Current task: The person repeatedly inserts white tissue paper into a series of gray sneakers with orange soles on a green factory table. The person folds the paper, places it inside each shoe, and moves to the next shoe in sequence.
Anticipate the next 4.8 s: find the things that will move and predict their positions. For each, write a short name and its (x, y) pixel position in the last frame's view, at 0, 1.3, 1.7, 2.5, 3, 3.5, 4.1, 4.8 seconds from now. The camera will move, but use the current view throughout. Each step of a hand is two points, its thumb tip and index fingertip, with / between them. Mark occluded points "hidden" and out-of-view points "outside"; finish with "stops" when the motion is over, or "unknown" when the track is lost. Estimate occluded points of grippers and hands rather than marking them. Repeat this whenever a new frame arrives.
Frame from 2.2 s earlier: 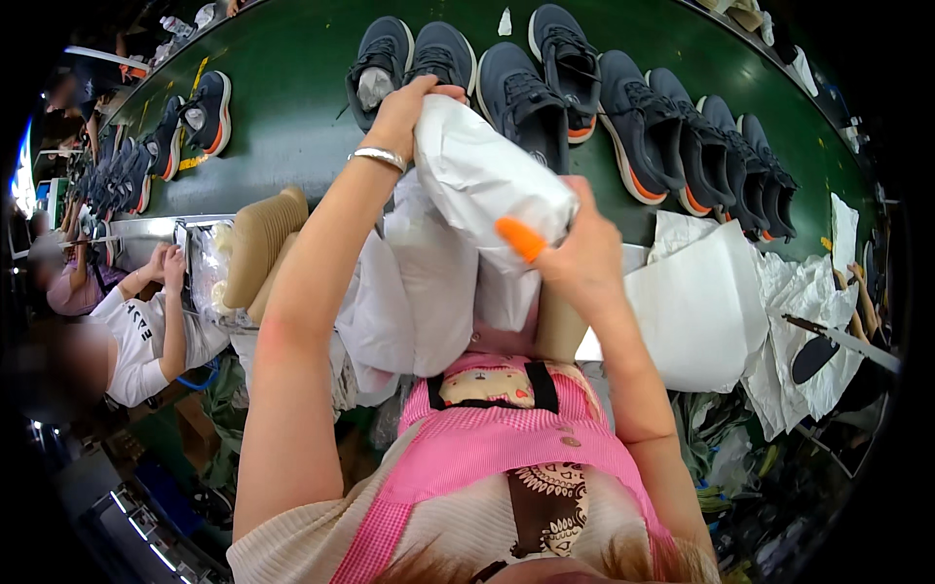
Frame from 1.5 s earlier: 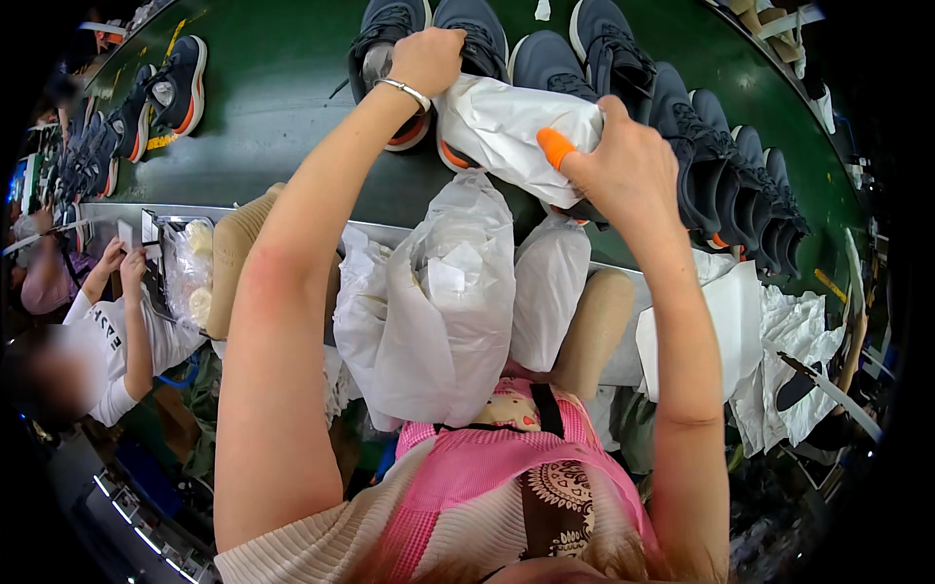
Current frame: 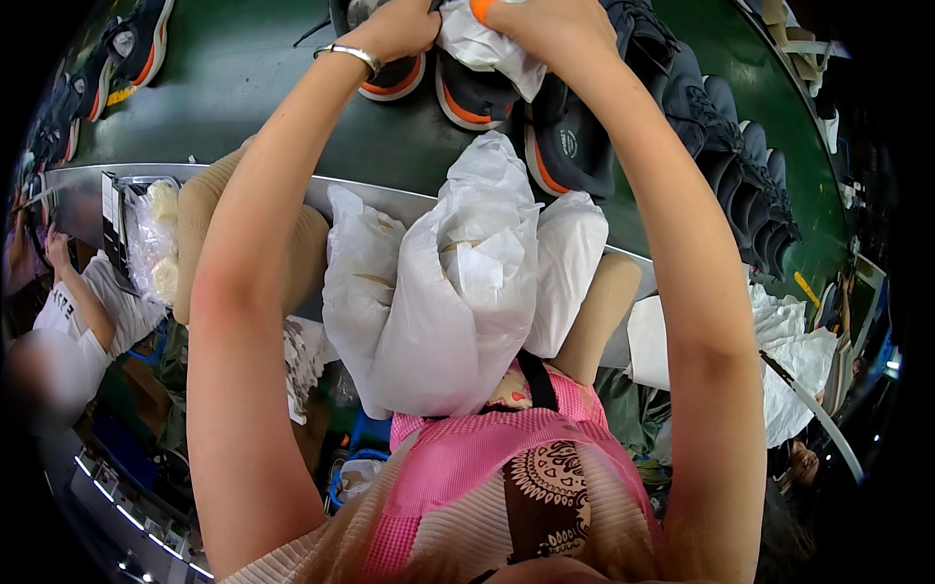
white paper-wrapped shoe insert: (489, 39) outside outside outside stops
gray sneaker with orange sole: (475, 66) (447, 37) (430, 32) (580, 3) stops
gray sneaker with orange sole: (570, 131) (570, 131) (570, 131) (682, 151) (759, 241) (821, 334) stops
gray sneaker with orange sole: (640, 36) (640, 36) (640, 36) (617, 105) hidden hidden (762, 258) (762, 258)
white tissue-covered shoe form: (567, 270) (567, 270) (567, 270) (567, 270) (567, 270) (564, 305) (652, 319) (663, 339)
white tissue paper sheet: (650, 343) (650, 343) (650, 343) (650, 343) (650, 343) (650, 343) (650, 343) (707, 341)
left hand: (430, 17)/(429, 14) outside (423, 4)/outside (546, 81)/(526, 33) (688, 124)/(664, 104) (597, 243)/(579, 252) (663, 231)/(636, 226) (712, 316)/(678, 298)
right hand: outside (460, 10)/outside outside (629, 150)/(637, 137) (734, 187)/(752, 177) (600, 277)/(620, 259) (688, 288)/(690, 272) (670, 303)/(676, 306)

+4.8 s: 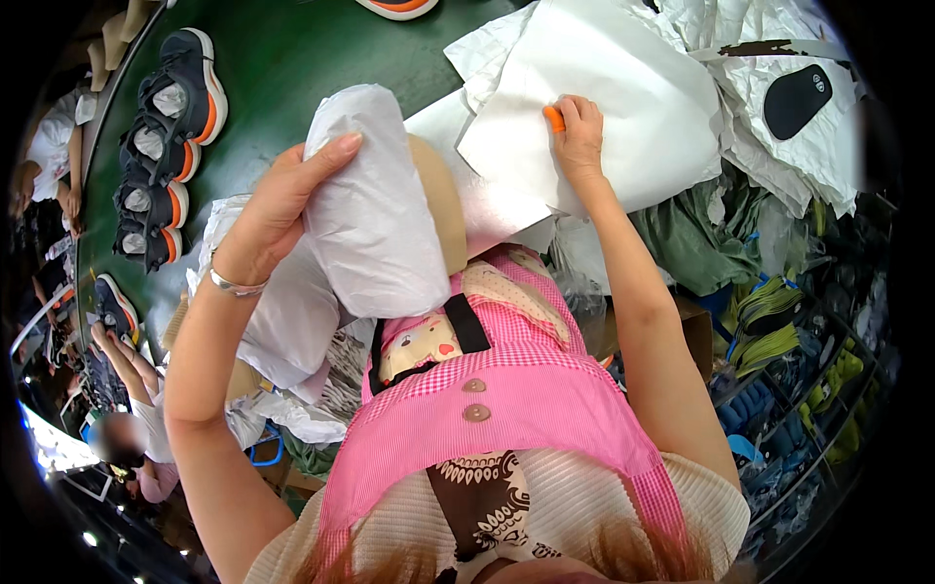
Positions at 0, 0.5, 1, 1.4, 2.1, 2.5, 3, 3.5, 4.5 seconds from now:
white tissue-covered shoe form: (374, 204) (396, 216) (401, 103) hidden hidden hidden hidden hidden (325, 36)
white tissue paper sheet: (599, 109) (603, 99) (583, 64) (393, 88) (477, 165) (426, 133) (407, 107) (410, 56) (299, 30)
left hand: (353, 133)/(366, 149) (336, 158)/(360, 152) (379, 62)/(388, 62) (355, 52)/(391, 17) (363, 24)/(386, 18) (263, 3)/outside outside outside (205, 42)/(242, 2)
right hand: (545, 113)/(555, 109) (548, 118)/(556, 110) outside outside outside (367, 20)/outside (413, 68)/(431, 6) (378, 70)/outside (477, 75)/(484, 3)

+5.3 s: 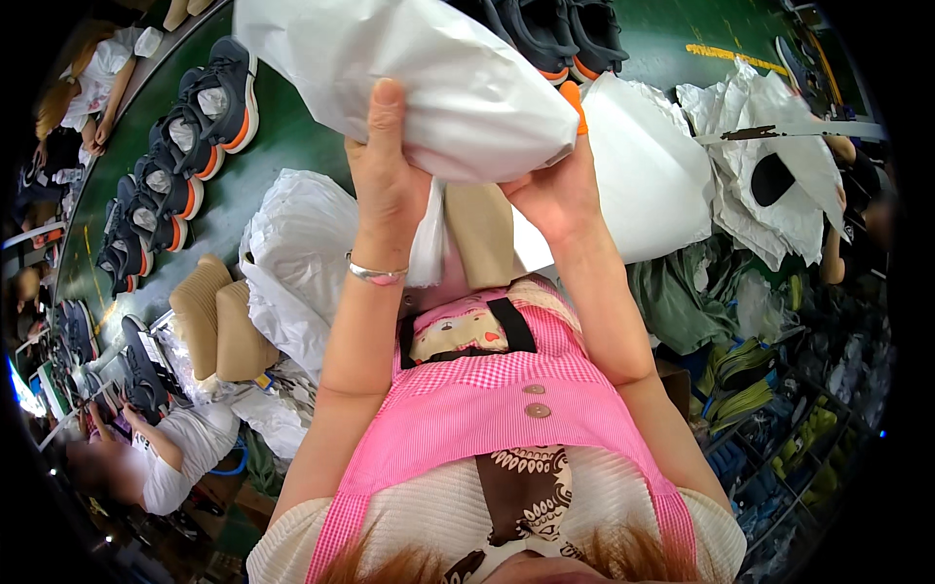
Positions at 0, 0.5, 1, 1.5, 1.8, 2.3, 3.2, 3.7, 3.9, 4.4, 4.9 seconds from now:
gray sneaker with orange sole: (372, 19) (372, 19) (372, 19) (372, 19) (367, 28) (370, 43) (372, 67) (371, 53) (374, 58) (389, 81) (368, 57)
white tissue-covered shoe form: (453, 95) (491, 106) (562, 131) (461, 74) (429, 21) (377, 25) (365, 32) (366, 42) (370, 45) (362, 48) (355, 51)
white tissue paper sheet: (424, 85) (463, 94) (562, 131) (461, 74) (429, 21) (377, 25) (365, 32) (366, 42) (370, 45) (362, 48) (355, 51)
tan cardboard shoe form: (479, 234) (479, 234) (479, 234) (479, 234) (479, 234) (479, 234) (479, 234) (479, 234) (479, 234) (479, 234) (508, 204)
left hand: (380, 80)/(391, 52) (446, 100)/(454, 74) (503, 65)/(444, 27) (389, 40)/(414, 44) (392, 27)/(374, 46) (367, 32)/(363, 21) outside (368, 60)/(347, 20) (371, 66)/(344, 30) (372, 21)/outside (443, 64)/(439, 55)
right hand: (579, 92)/(510, 80) (591, 121)/(553, 107) (565, 185)/(615, 135) (482, 94)/(516, 49) (457, 23)/(490, 5) (396, 34)/(416, 11) (372, 46)/(388, 34) (382, 50)/(373, 8) (385, 48)/(368, 14) (378, 8)/outside (518, 154)/(520, 138)

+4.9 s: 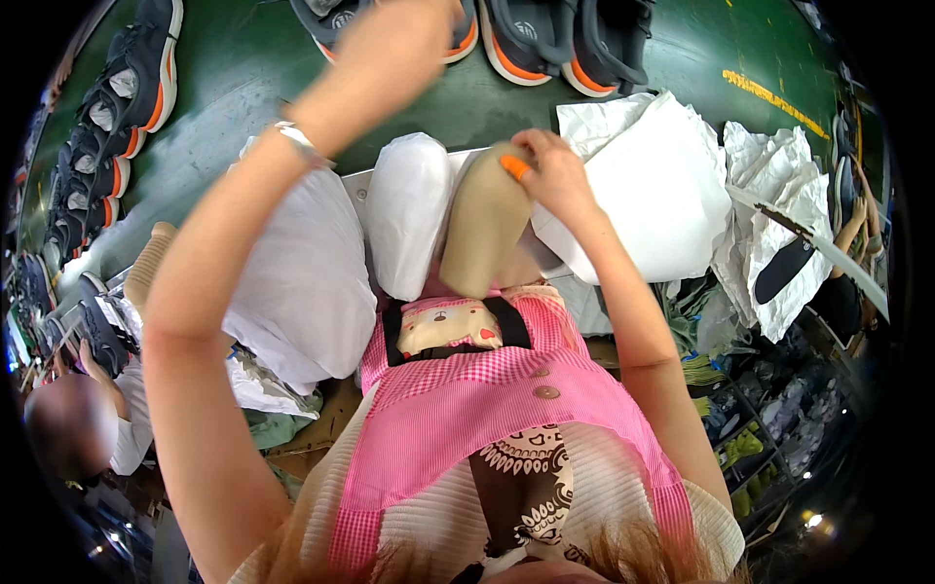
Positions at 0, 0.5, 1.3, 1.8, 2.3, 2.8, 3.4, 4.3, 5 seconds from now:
tan cardboard shoe form: (486, 219) (513, 249) (567, 237) (524, 210) (558, 199) hidden hidden hidden hidden
white tissue paper sheet: (650, 190) (650, 190) (650, 190) (632, 197) (629, 194) (612, 138) (577, 150) (583, 150) (565, 86)
left hand: (431, 29)/(428, 13) (515, 155)/(523, 164) (578, 181)/(566, 177) (537, 150)/(530, 156) (547, 139)/(545, 131) (576, 117)/(598, 81) (571, 70)/(594, 53) (543, 24)/(594, 22) (521, 4)/outside
right hand: (511, 158)/(519, 136) (505, 189)/(534, 161) (625, 174)/(618, 167) (602, 179)/(611, 174) (687, 175)/(680, 164) (665, 129)/(692, 79) (620, 115)/(615, 26) (666, 74)/(624, 59) (628, 195)/(683, 108)

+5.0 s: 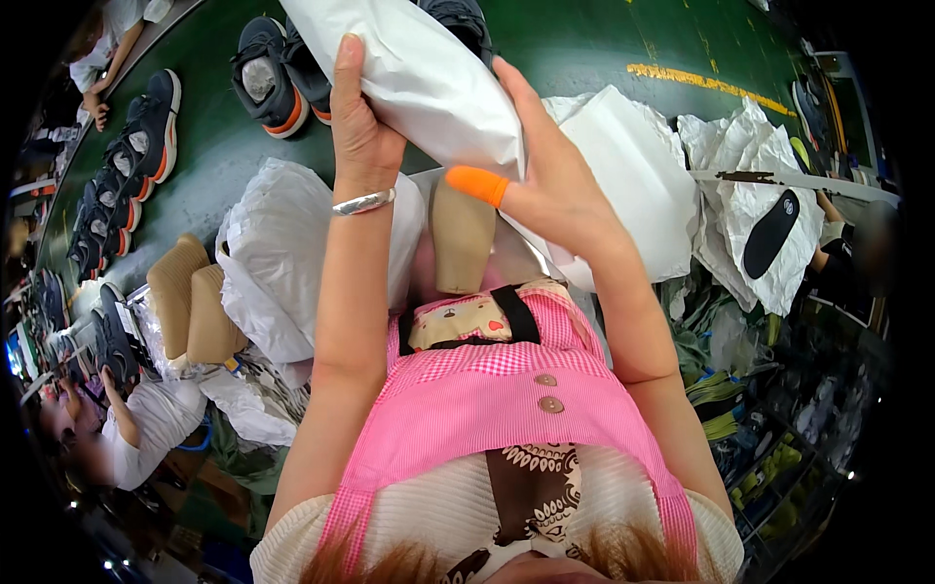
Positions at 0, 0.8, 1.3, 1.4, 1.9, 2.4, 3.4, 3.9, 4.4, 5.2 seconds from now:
gray sneaker with orange sole: (310, 76) (310, 76) (310, 76) (310, 76) (310, 76) (310, 76) (310, 76) (310, 76) (310, 76) (329, 60)
white tissue paper sheet: (424, 85) (391, 35) (353, 37) (351, 37) (370, 58) (444, 64) (465, 75) (472, 83) (381, 68) (487, 78)
left hand: (355, 36)/(375, 20) (274, 36)/(306, 13) (243, 39)/(270, 4) (239, 39)/(267, 2) (339, 59)/(334, 29) (346, 41)/outside (408, 32)/(309, 8) (371, 30)/(387, 24) (295, 15)/(312, 19) (361, 81)/(363, 68)
right hand: (475, 143)/(512, 62) (511, 101)/(514, 47) (488, 95)/(490, 77) (488, 96)/(479, 85) (522, 109)/(493, 88) (588, 68)/(526, 48) (583, 90)/(554, 72) (582, 84)/(537, 68) (433, 97)/(455, 54) (529, 128)/(566, 101)

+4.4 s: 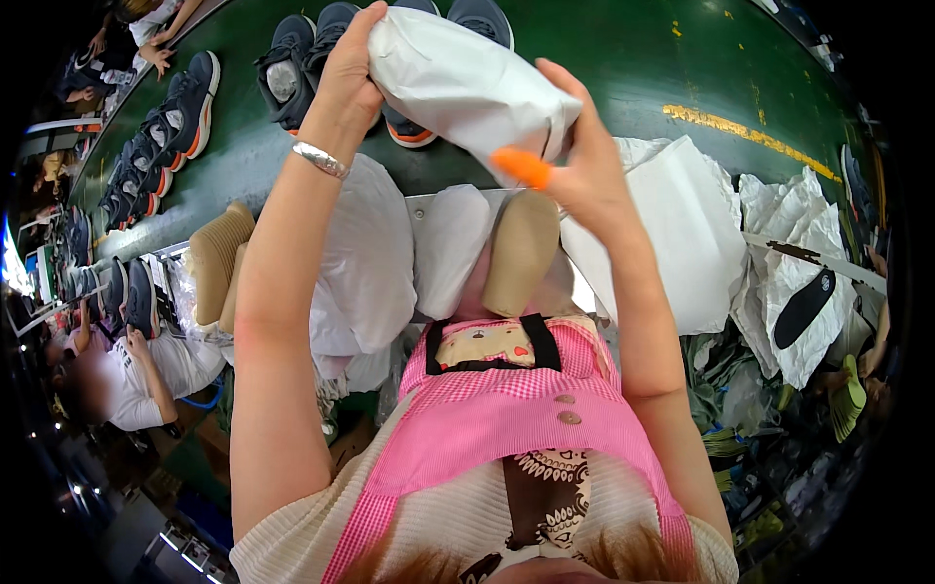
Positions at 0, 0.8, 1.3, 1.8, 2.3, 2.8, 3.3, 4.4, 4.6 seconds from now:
gray sneaker with orange sole: (332, 41) (401, 59) (486, 57) (476, 62) (463, 77) (457, 76) (458, 81) (431, 58) (409, 82)
white tissue paper sheet: (470, 91) (566, 105) (557, 121) (505, 88) (471, 57) (445, 70) (447, 63) (425, 45) (400, 62)
left hand: (373, 6)/(391, 13) (431, 83)/(435, 70) (476, 68)/(487, 36) (458, 54)/(476, 33) (437, 56)/(454, 38) (425, 62)/(436, 36) (452, 60)/(439, 18) (430, 70)/(410, 86) (396, 82)/(369, 96)
right hand: (521, 133)/(546, 85) (605, 174)/(644, 153) (588, 190)/(639, 157) (535, 108)/(586, 104) (476, 62)/(528, 55) (459, 93)/(481, 50) (461, 61)/(475, 30) (444, 61)/(460, 51) (461, 73)/(475, 67)

